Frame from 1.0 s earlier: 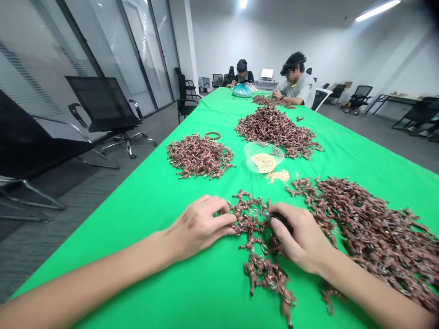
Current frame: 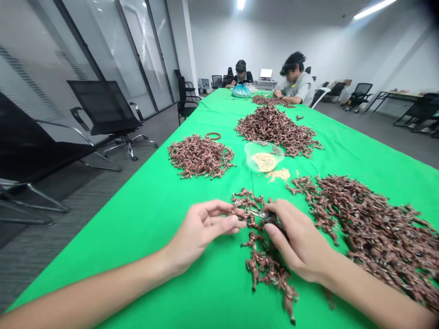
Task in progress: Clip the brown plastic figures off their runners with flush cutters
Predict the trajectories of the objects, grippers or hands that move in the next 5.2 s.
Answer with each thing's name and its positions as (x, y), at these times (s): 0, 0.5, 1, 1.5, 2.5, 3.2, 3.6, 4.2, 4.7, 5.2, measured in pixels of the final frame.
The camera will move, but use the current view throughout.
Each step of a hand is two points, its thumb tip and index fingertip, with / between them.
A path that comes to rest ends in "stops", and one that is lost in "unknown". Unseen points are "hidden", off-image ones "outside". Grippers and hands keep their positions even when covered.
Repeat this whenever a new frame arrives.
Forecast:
black-handled flush cutters: (266, 218) (264, 233) (264, 234) (263, 235) (263, 234) (261, 234) (267, 239) (270, 239) (268, 234) (265, 237)
small brown plastic figure: (238, 214) (238, 225) (238, 228) (239, 229) (238, 228) (238, 230) (239, 232) (240, 231) (239, 227) (242, 229)
left hand: (241, 219)/(239, 212) (250, 246)/(241, 231) (249, 248)/(246, 232) (248, 247)/(248, 234) (247, 244)/(244, 232) (249, 244)/(246, 239) (249, 253)/(248, 235) (250, 251)/(245, 235) (247, 235)/(244, 231) (249, 241)/(243, 232)
right hand: (268, 229)/(264, 217) (264, 243)/(260, 228) (264, 244)/(260, 230) (263, 244)/(262, 236) (261, 243)/(264, 219) (261, 240)/(265, 224) (263, 244)/(260, 233) (260, 242)/(262, 242) (265, 238)/(262, 227) (261, 243)/(265, 225)

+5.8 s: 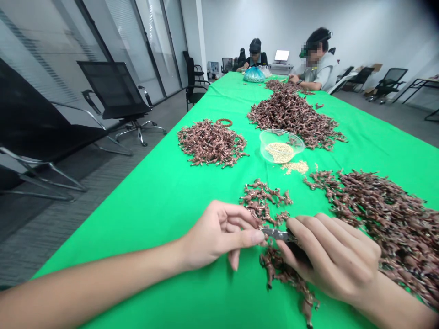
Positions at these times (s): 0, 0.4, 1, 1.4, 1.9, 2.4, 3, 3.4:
black-handled flush cutters: (284, 238) (288, 239) (279, 242) (291, 236) (302, 211) (311, 202) (313, 199) (317, 196)
small brown plastic figure: (260, 228) (259, 234) (248, 234) (254, 229) (263, 233) (223, 143) hidden hidden
left hand: (267, 237)/(262, 236) (264, 231)/(268, 234) (267, 250)/(251, 233) (268, 242)/(261, 232) (269, 242)/(259, 230) (242, 154)/(237, 146) (245, 189)/(244, 179) (254, 210)/(252, 199)
right hand: (279, 240)/(288, 226) (280, 240)/(291, 226) (274, 248)/(283, 231) (284, 242)/(289, 224) (295, 214)/(294, 208) (301, 201)/(297, 200) (303, 200)/(297, 198) (307, 195)/(298, 195)

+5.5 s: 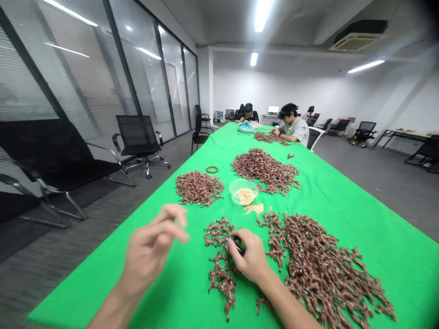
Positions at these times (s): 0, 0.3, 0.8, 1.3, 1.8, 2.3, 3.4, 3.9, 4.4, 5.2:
black-handled flush cutters: (238, 243) (240, 240) (242, 236) (249, 235) (250, 235) (247, 236) (248, 235) (249, 234) (251, 235) (248, 239)
right hand: (230, 242)/(229, 240) (231, 238)/(230, 238) (236, 232)/(236, 234) (239, 235)/(240, 228) (240, 235)/(241, 228) (238, 233)/(242, 231) (248, 230)/(245, 241) (248, 230)/(245, 238) (247, 229)/(245, 236) (240, 233)/(239, 241)

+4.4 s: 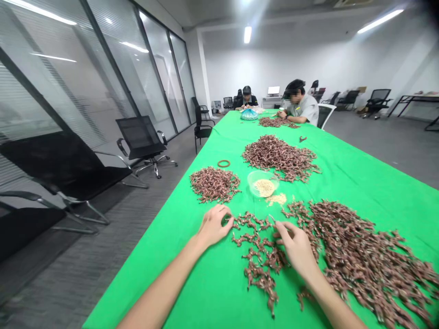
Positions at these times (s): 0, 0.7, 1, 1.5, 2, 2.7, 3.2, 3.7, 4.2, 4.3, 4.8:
black-handled flush cutters: (281, 228) (281, 233) (280, 233) (280, 233) (283, 233) (287, 234) (272, 230) (266, 237) stops
small brown plastic figure: hidden (229, 218) (229, 218) (229, 218) (227, 219) (230, 224) (235, 226) (241, 227) (244, 229) stops
left hand: (233, 219)/(232, 219) (232, 219)/(233, 214) (232, 221)/(233, 217) (231, 219)/(231, 211) (233, 220)/(231, 214) (241, 226)/(237, 221) (246, 230)/(244, 221) (250, 236)/(250, 228) (252, 241)/(251, 230) (252, 239)/(252, 232) (252, 238)/(252, 239)
right hand: (277, 223)/(274, 229) (272, 228)/(270, 236) stops

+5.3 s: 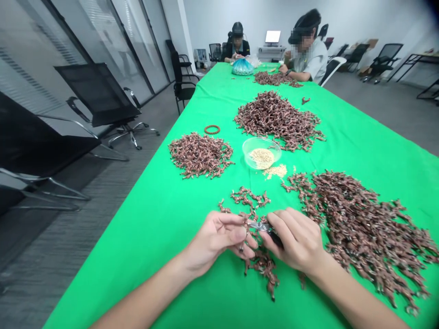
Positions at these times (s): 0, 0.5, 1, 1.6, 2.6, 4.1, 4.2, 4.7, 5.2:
black-handled flush cutters: (266, 228) (264, 225) (263, 224) (261, 224) (255, 225) (263, 231) stops
small brown plastic figure: (247, 224) (241, 218) (239, 218) (237, 213) (237, 218) (245, 225) stops
left hand: (250, 233)/(254, 234) (252, 227)/(250, 210) (249, 223)/(249, 216) (242, 217)/(248, 215) (244, 217)/(240, 216) (251, 239)/(252, 233) (252, 240)/(253, 234) (253, 242)/(252, 236) (252, 239)/(253, 229)
right hand: (261, 232)/(265, 220) (259, 228)/(261, 219) (259, 228)/(259, 221) (257, 227)/(256, 219) (255, 229)/(251, 223) (259, 234)/(258, 224) (259, 234)/(259, 225) (260, 235)/(259, 229) (259, 233)/(257, 230)

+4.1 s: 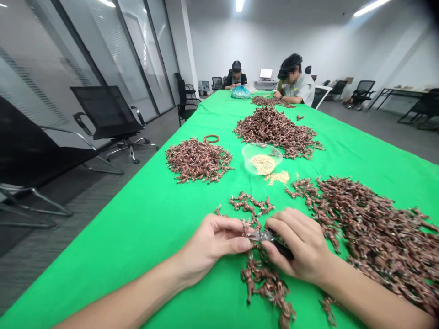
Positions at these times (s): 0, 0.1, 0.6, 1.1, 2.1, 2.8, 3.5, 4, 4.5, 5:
black-handled flush cutters: (269, 239) (268, 239) (268, 241) (272, 239) (274, 240) (281, 234) (285, 233) (280, 235) (277, 242) (275, 247)
small brown plastic figure: (218, 210) (218, 210) (218, 210) (218, 210) (218, 210) (218, 210) (221, 214) (228, 214) (241, 231) (243, 239)
left hand: (255, 246)/(256, 238) (255, 247)/(256, 240) (257, 251)/(255, 243) (256, 246)/(257, 233) (256, 244)/(258, 232) (214, 175)/(211, 174) (233, 220)/(224, 215) (237, 217)/(232, 213) (251, 243)/(247, 226) (253, 244)/(246, 235)
right hand: (265, 243)/(263, 229) (264, 244)/(264, 230) (265, 245)/(264, 235) (264, 241)/(262, 238) (265, 241)/(266, 247) (269, 235)/(269, 236) (272, 233)/(270, 231) (268, 237)/(267, 234) (270, 247)/(270, 235) (269, 251)/(273, 237)

